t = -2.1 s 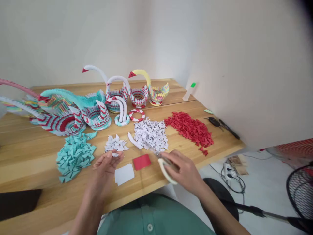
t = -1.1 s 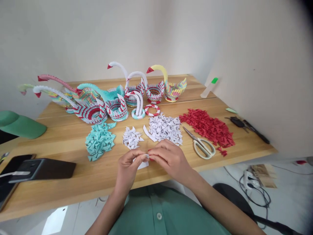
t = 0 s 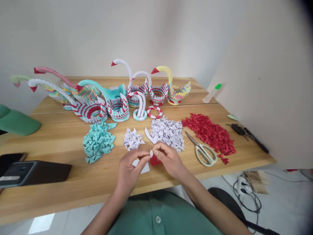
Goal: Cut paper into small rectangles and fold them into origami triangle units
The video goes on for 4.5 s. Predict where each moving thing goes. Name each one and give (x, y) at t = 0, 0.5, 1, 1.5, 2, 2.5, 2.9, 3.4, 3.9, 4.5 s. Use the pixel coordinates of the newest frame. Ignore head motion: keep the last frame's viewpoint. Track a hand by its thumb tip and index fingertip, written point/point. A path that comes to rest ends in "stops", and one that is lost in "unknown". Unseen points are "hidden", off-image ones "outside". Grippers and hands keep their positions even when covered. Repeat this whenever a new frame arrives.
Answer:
small white folded paper triangle: (151, 153) (149, 153) (149, 151) (149, 151) (148, 150) (152, 148) (153, 147) (140, 143) hidden hidden
white paper rectangle: (144, 167) (144, 167) (144, 167) (144, 167) (144, 167) (144, 167) (144, 167) (144, 167) (144, 167) (139, 163)
left hand: (149, 155)/(150, 157) (147, 153)/(148, 157) (146, 153)/(147, 158) (146, 153)/(147, 157) (145, 154)/(147, 158) (144, 154)/(146, 157) (140, 152)/(142, 156) (125, 149)/(126, 150) stops
right hand: (153, 150)/(154, 156) (153, 150)/(153, 156) (153, 148)/(153, 155) (153, 149)/(152, 154) (152, 149)/(152, 154) (154, 145)/(155, 152) (155, 145)/(155, 151) (146, 146)/(138, 143) unknown

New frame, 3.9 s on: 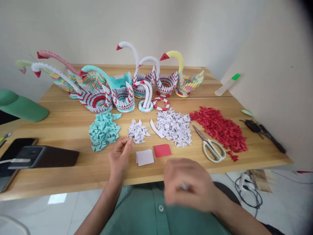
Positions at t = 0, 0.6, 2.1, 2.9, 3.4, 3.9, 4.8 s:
white paper rectangle: (145, 157) (143, 154) (153, 146) stops
left hand: (130, 140)/(131, 142) (131, 140)/(132, 142) (154, 154)/(152, 144) (153, 147)/(152, 150) (153, 147)/(152, 151) (157, 147)/(154, 153) (150, 144)/(148, 153)

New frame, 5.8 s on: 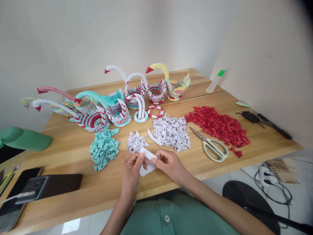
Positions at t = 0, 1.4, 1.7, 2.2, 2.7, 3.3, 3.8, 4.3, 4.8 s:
white paper rectangle: (148, 155) (153, 160) (153, 159) (153, 159) (155, 161) (155, 162) (158, 159) (156, 161) (155, 158)
left hand: (143, 153)/(146, 164) (152, 163)/(152, 172) (151, 161)/(152, 165) (151, 160)/(151, 164) (154, 163)/(155, 165) (154, 163)/(156, 169) (154, 163)/(156, 168) (154, 163)/(154, 169) (153, 159)/(154, 159)
right hand: (151, 160)/(157, 164) (154, 157)/(153, 156) (154, 156)/(151, 158) (155, 158)/(152, 158) (157, 157)/(157, 162) (160, 156)/(159, 162) (156, 159)/(156, 159) (157, 154)/(157, 162) (158, 153)/(159, 159)

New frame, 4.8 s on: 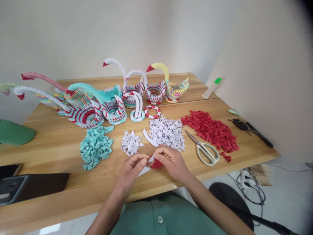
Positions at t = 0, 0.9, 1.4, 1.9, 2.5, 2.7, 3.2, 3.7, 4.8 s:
white paper rectangle: (151, 160) (146, 160) (144, 157) (142, 158) (143, 161) (144, 161) (143, 160) (146, 164) (145, 167)
left hand: (148, 160)/(149, 161) (145, 158)/(145, 156) (144, 158)/(143, 165) (141, 160)/(142, 166) (143, 164)/(145, 171) (144, 165)/(145, 171) (148, 163)/(146, 167) (147, 166)/(143, 168) (143, 162)/(143, 168)
right hand: (154, 154)/(154, 160) (154, 163)/(148, 166) (154, 160)/(147, 163) (150, 159)/(145, 162) (148, 160)/(151, 163) (148, 160)/(152, 162) (150, 160)/(149, 154) (150, 161)/(148, 161) (152, 164)/(147, 166)

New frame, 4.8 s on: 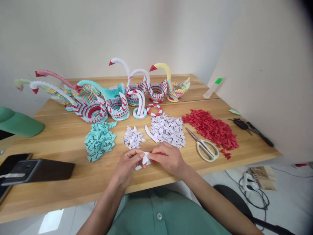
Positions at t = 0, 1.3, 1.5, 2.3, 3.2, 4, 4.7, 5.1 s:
white paper rectangle: (146, 158) (148, 158) (147, 156) (148, 147) (151, 148) (144, 148) (150, 155) (150, 153)
left hand: (145, 153)/(145, 158) (147, 154)/(147, 159) (148, 154)/(147, 156) (145, 148)/(144, 154) (148, 151)/(148, 156) (141, 147)/(144, 150) (149, 152)/(147, 152) (149, 150)/(148, 156)
right hand: (153, 155)/(148, 157) (151, 152)/(152, 157) (150, 151)/(152, 157) (149, 152)/(155, 157) (147, 147)/(150, 151) (150, 148)/(149, 152) (152, 150)/(153, 156) (154, 146)/(152, 154)

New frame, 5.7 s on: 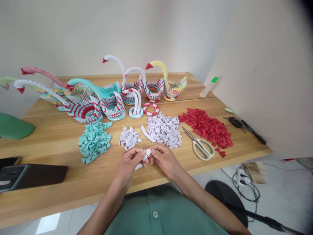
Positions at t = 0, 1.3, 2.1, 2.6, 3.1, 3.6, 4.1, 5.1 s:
white paper rectangle: (147, 154) (144, 161) (145, 159) stops
left hand: (146, 151)/(146, 157) (147, 155)/(144, 163) (146, 160)/(145, 163) (145, 158)/(145, 164) (145, 160)/(144, 165) (147, 159)/(144, 165) (145, 159)/(145, 163) (145, 162)/(144, 166)
right hand: (151, 150)/(148, 153) (152, 157)/(148, 161) (148, 157)/(148, 157) (147, 157)/(144, 153) (147, 154)/(146, 157) (147, 154)/(146, 158) (147, 154)/(146, 160) (146, 154)/(148, 159)

